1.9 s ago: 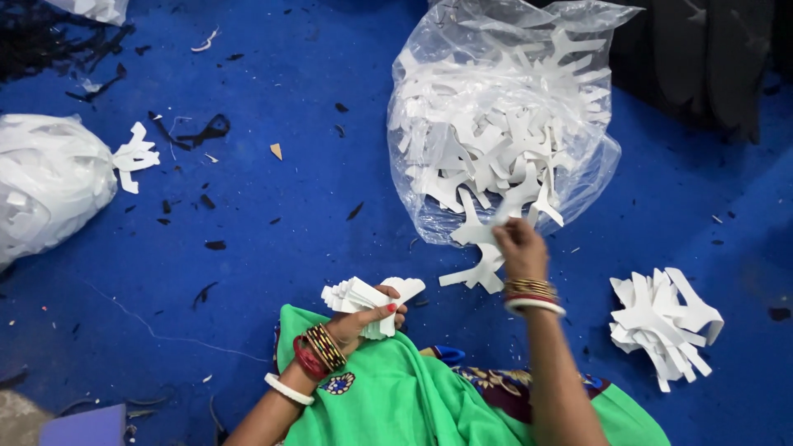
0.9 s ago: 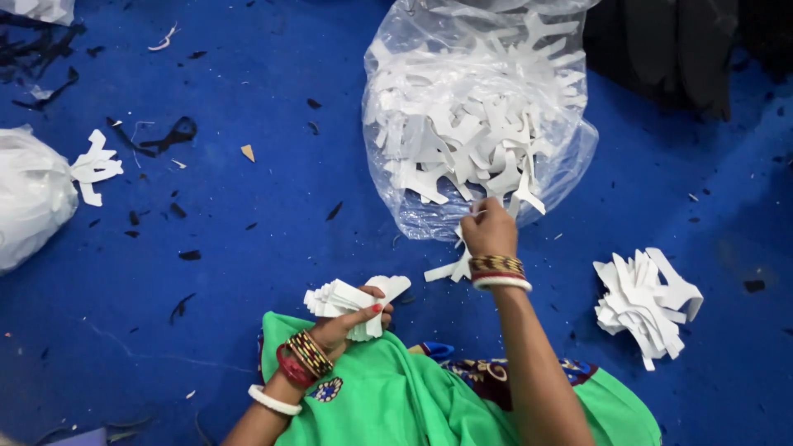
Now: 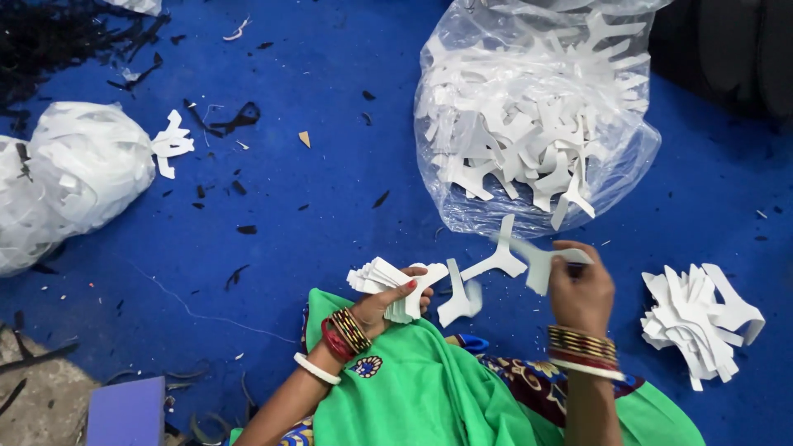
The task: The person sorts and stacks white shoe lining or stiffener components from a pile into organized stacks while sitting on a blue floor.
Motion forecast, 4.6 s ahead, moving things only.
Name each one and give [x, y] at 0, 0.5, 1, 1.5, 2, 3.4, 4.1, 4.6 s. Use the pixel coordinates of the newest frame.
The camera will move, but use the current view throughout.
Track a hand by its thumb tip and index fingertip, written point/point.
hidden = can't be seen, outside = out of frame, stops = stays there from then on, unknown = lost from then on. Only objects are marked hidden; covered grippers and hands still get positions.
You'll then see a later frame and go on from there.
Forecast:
white Y-shaped piece: [502, 256] [502, 256] [502, 256] [502, 256] [502, 256] [548, 240] hidden hidden
white Y-shaped piece: [460, 301] [460, 301] [481, 288] [434, 294] [423, 296] hidden hidden hidden
white Y-shaped piece: [540, 263] [421, 284] [414, 281] hidden hidden hidden hidden hidden
white Y-shaped piece: hidden hidden hidden hidden hidden hidden [623, 264] [424, 292]
left hand: [413, 282]/[426, 270] [412, 283]/[421, 276] [411, 281]/[416, 273] [420, 306]/[433, 279] [414, 287]/[431, 284] [416, 293]/[430, 286] stops
right hand: [548, 261]/[548, 250] [442, 285]/[460, 267] [510, 287]/[508, 279] [452, 289]/[451, 282] [439, 288]/[439, 284] [562, 286]/[554, 249] [635, 270]/[642, 252] [441, 291]/[437, 276]

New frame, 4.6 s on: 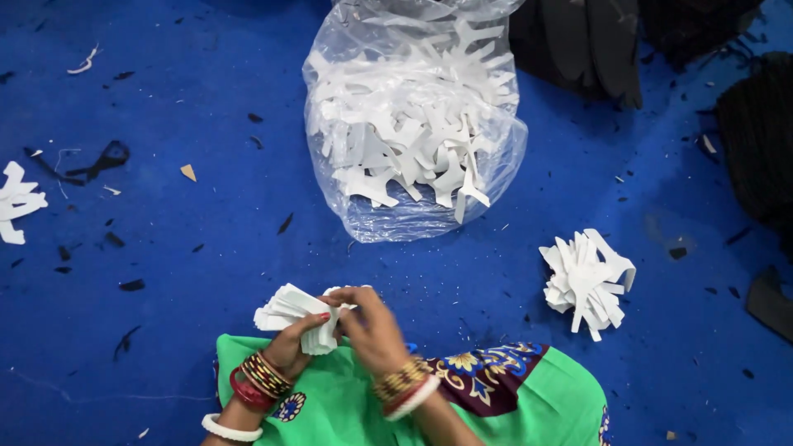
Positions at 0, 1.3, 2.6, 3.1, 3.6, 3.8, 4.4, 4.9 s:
stack of white Y-shaped pieces: [301, 315] [298, 316] [275, 312] [276, 311] [277, 312] [285, 312] [294, 317] [286, 313]
white Y-shaped piece: hidden hidden [363, 305] [358, 321] [360, 301] [318, 296] [313, 312] hidden
white Y-shaped piece: hidden hidden hidden [374, 307] [374, 307] [374, 307] [374, 307] [390, 302]
left hand: [324, 317]/[338, 305] [314, 326]/[323, 302] [296, 305]/[299, 295] [299, 305]/[303, 292] [299, 306]/[302, 295] [311, 305]/[325, 300] [310, 313]/[327, 298] [309, 310]/[310, 307]
right hand: [341, 311]/[335, 296] [428, 141]/[419, 108] [374, 312]/[380, 295] [362, 330]/[370, 326] [369, 314]/[363, 284] [330, 306]/[333, 289] [323, 322]/[315, 310] [398, 312]/[402, 288]

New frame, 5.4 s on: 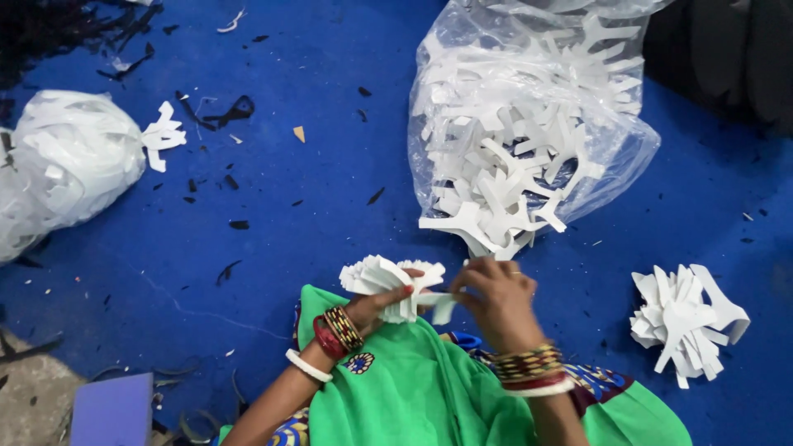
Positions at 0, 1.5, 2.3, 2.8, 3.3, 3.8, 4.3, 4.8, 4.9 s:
white Y-shaped piece: [466, 222] [421, 278] [410, 279] hidden hidden hidden hidden hidden hidden
white Y-shaped piece: hidden hidden hidden [499, 220] [495, 214] [614, 247] [695, 304] stops
right hand: [458, 297]/[457, 288] [438, 274]/[440, 272] [501, 260]/[518, 256] [493, 248]/[495, 255] [475, 234]/[507, 209] [625, 254]/[627, 248] [626, 278]/[665, 282] [481, 255]/[498, 240] [484, 251]/[506, 248]

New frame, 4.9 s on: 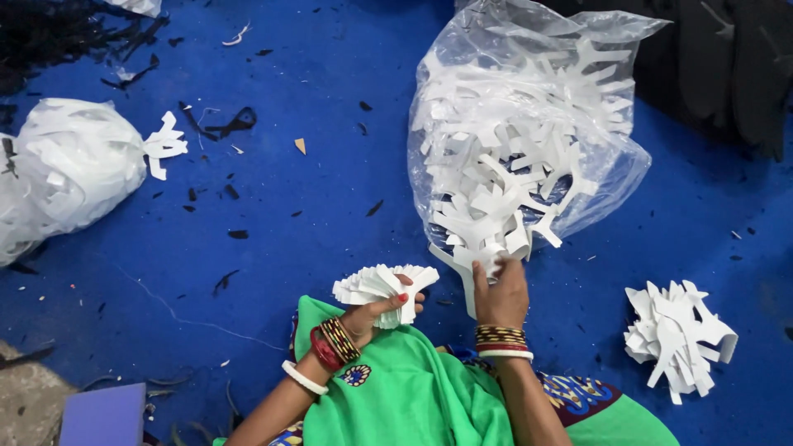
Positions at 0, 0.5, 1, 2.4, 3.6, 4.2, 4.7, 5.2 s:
white Y-shaped piece: [465, 266] [465, 266] [465, 266] [472, 278] [411, 297] hidden hidden hidden
white Y-shaped piece: hidden hidden hidden hidden [494, 252] [457, 289] [420, 290] [410, 290]
right hand: [476, 263]/[499, 260] [485, 277]/[491, 259] [499, 260]/[505, 260] [465, 295]/[471, 271] [490, 264]/[498, 248] [471, 293]/[467, 275] [423, 297]/[429, 292] [477, 246]/[474, 228]

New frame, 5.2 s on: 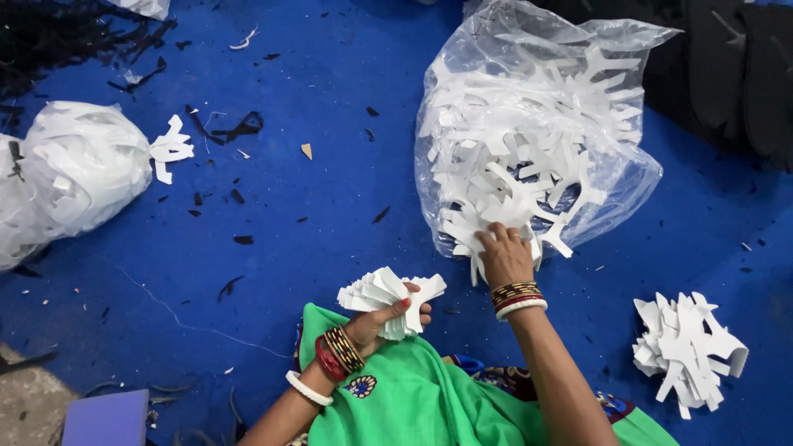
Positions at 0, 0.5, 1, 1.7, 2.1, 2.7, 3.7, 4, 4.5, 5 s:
white Y-shaped piece: [481, 242] [499, 291] [419, 298] [418, 300] hidden hidden hidden hidden hidden hidden
white Y-shaped piece: hidden [508, 307] [508, 307] [503, 299] [516, 279] [421, 297] hidden hidden hidden hidden
white Y-shaped piece: hidden hidden hidden hidden hidden [509, 279] [463, 293] [415, 296] [426, 299] [424, 300]
right hand: [481, 254]/[478, 235] [518, 290]/[517, 288] [428, 298]/[433, 295] [485, 312]/[514, 284] [528, 286]/[526, 272] [423, 311]/[428, 307] [475, 299]/[473, 290] [424, 302]/[421, 291] [440, 300]/[449, 293] [496, 263]/[511, 253]

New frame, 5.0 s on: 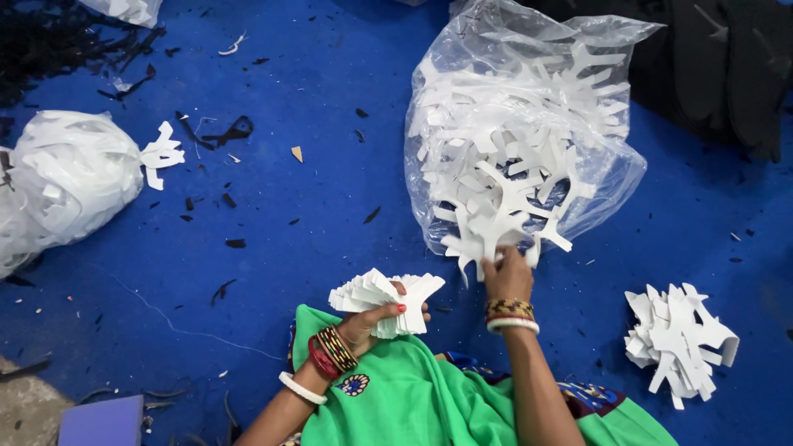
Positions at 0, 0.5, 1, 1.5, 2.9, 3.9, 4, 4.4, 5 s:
white Y-shaped piece: hidden [520, 243] [564, 254] [615, 304] hidden hidden hidden hidden hidden
white Y-shaped piece: hidden hidden hidden hidden hidden [710, 342] [708, 344] [486, 296] [413, 298]
right hand: [485, 258]/[500, 248] [495, 238]/[499, 239] [585, 260]/[579, 253] [639, 314]/[632, 302] [515, 269]/[516, 260] [723, 350]/[747, 357] [714, 346]/[720, 348] [522, 292]/[522, 278] [458, 273]/[468, 260]

